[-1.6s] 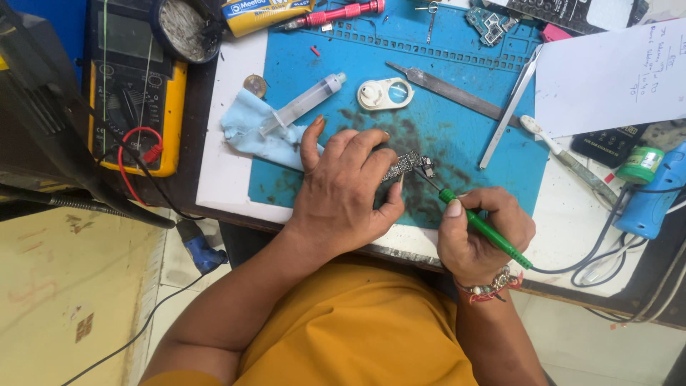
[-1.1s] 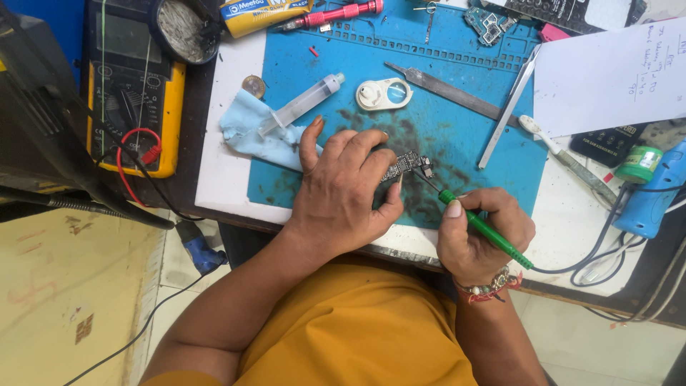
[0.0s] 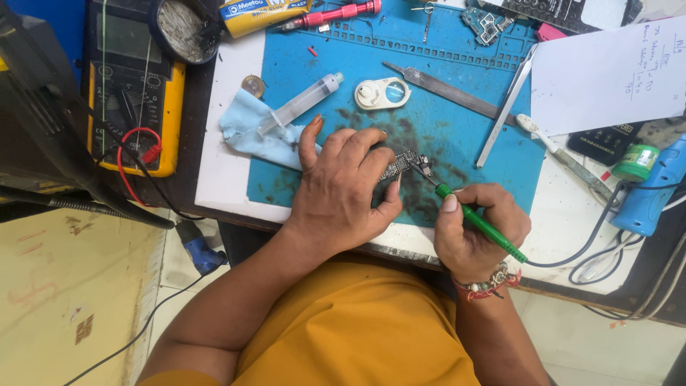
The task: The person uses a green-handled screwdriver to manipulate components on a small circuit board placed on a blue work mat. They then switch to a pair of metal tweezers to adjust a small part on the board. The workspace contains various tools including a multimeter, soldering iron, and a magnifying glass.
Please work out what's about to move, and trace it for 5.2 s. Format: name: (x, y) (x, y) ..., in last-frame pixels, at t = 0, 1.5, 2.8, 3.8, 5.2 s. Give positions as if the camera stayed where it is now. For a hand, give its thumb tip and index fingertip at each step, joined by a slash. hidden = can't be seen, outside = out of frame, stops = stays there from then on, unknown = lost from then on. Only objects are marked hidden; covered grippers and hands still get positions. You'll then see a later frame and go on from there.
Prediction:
small narrow circuit board: (399, 165) (397, 166) (397, 164) (396, 164) (407, 176)
right hand: (454, 192)/(463, 197) (450, 195)/(463, 197) (450, 191)/(461, 194) (449, 190)/(460, 193) outside

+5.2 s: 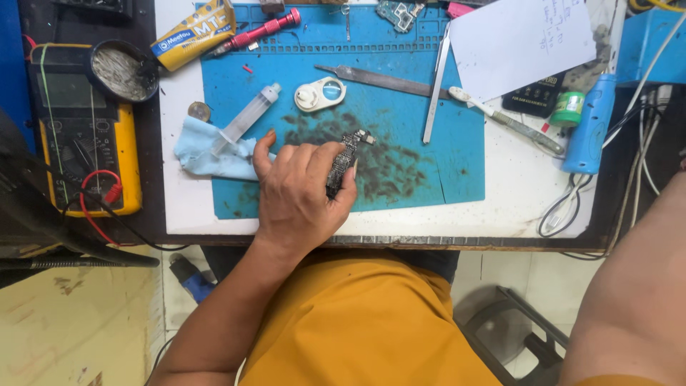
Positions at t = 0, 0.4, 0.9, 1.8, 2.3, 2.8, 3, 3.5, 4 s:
small narrow circuit board: (343, 162) (340, 146) (334, 153) (319, 159) stops
clear plastic syringe: (248, 118) (248, 118) (248, 118) (147, 87) (303, 150) (306, 158) stops
metal tweezers: (437, 85) (437, 85) (437, 85) (486, 104) (471, 179) (404, 183) (399, 185) (395, 188) (393, 187)
left hand: (350, 170)/(338, 149) (359, 183)/(354, 162) (356, 189)/(356, 171) (182, 98)/(147, 77) (312, 158)/(293, 145) (311, 161)/(291, 150) stops
right hand: (631, 153)/(629, 156) (595, 129)/(599, 141) (468, 119)/(486, 127) (501, 118)/(509, 121) (410, 163)/(420, 153) (332, 183)/(339, 164) (328, 182)/(332, 164) stops

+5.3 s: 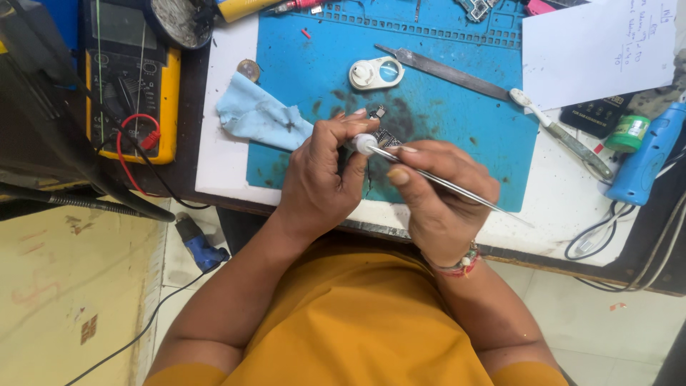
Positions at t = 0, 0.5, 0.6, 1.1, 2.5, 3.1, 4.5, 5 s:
clear plastic syringe: (363, 144) (285, 76) stops
metal tweezers: (449, 186) (491, 202) (482, 210) (456, 195) (448, 179) (447, 181) (431, 192) (433, 194)
left hand: (370, 145)/(355, 128) (341, 127)/(333, 88) (368, 157)/(372, 117) (387, 171)/(378, 148) (386, 166)/(379, 139) (386, 166)/(379, 141) (393, 159)/(385, 135) (390, 159)/(385, 136)
right hand: (398, 171)/(410, 158) (465, 179)/(464, 161) (454, 184)/(453, 167) (427, 176)/(437, 170) (422, 163)/(430, 157) (419, 163)/(427, 158) (418, 179)/(421, 165) (420, 180)/(423, 166)

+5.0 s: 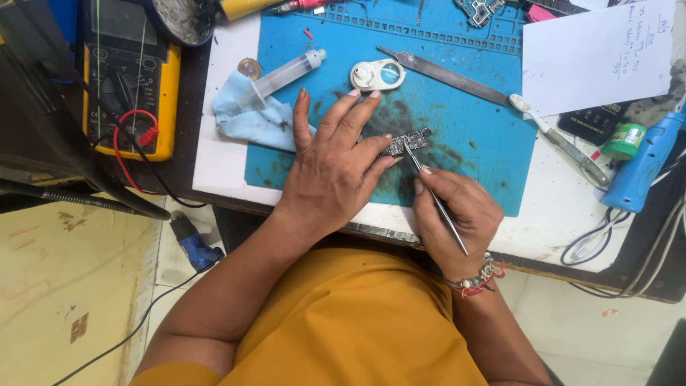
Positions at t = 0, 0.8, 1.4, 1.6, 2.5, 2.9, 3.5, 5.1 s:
small narrow circuit board: (401, 144) (402, 144) (406, 144) (411, 147) (431, 182) (588, 356) (588, 356) (399, 161)
metal tweezers: (436, 199) (433, 197) (429, 200) (427, 200) (612, 99) stops
left hand: (393, 164)/(387, 141) (393, 163)/(387, 141) (394, 161)/(388, 141) (396, 164)/(391, 140) (416, 199)/(413, 174) outside outside (391, 193)/(384, 150)
right hand: (422, 185)/(425, 172) (423, 184)/(426, 172) (426, 187)/(430, 175) (429, 192)/(433, 179) (492, 198)/(529, 178) (515, 196)/(551, 182) (502, 200)/(533, 184) unknown

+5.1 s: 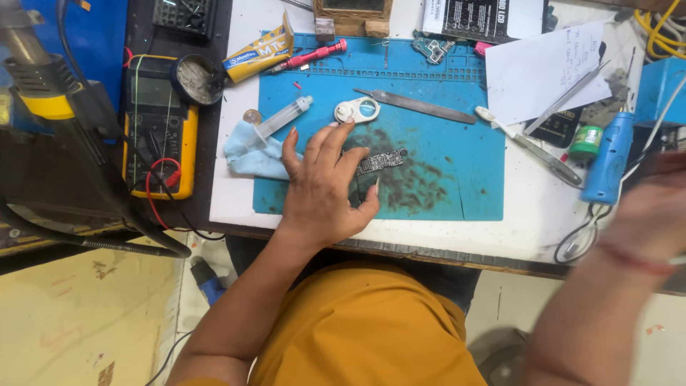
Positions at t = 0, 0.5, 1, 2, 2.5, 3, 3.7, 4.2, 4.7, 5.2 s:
left hand: (373, 191)/(363, 154) (370, 186)/(362, 158) (368, 177)/(361, 152) (361, 174)/(357, 158) stops

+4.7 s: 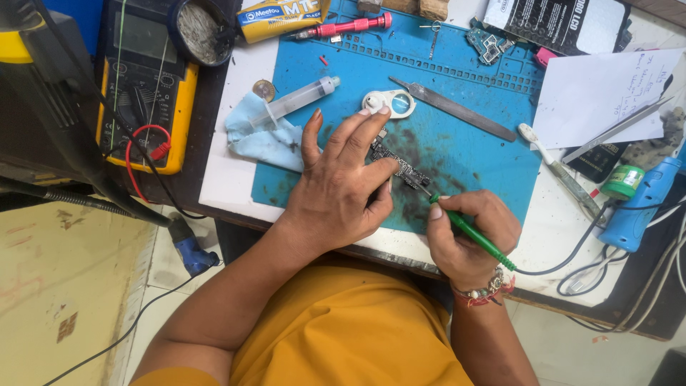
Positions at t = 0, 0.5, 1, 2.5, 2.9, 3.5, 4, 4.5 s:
left hand: (390, 187)/(390, 172) (390, 186)/(391, 171) (390, 186)/(390, 171) (394, 203)/(392, 166) stops

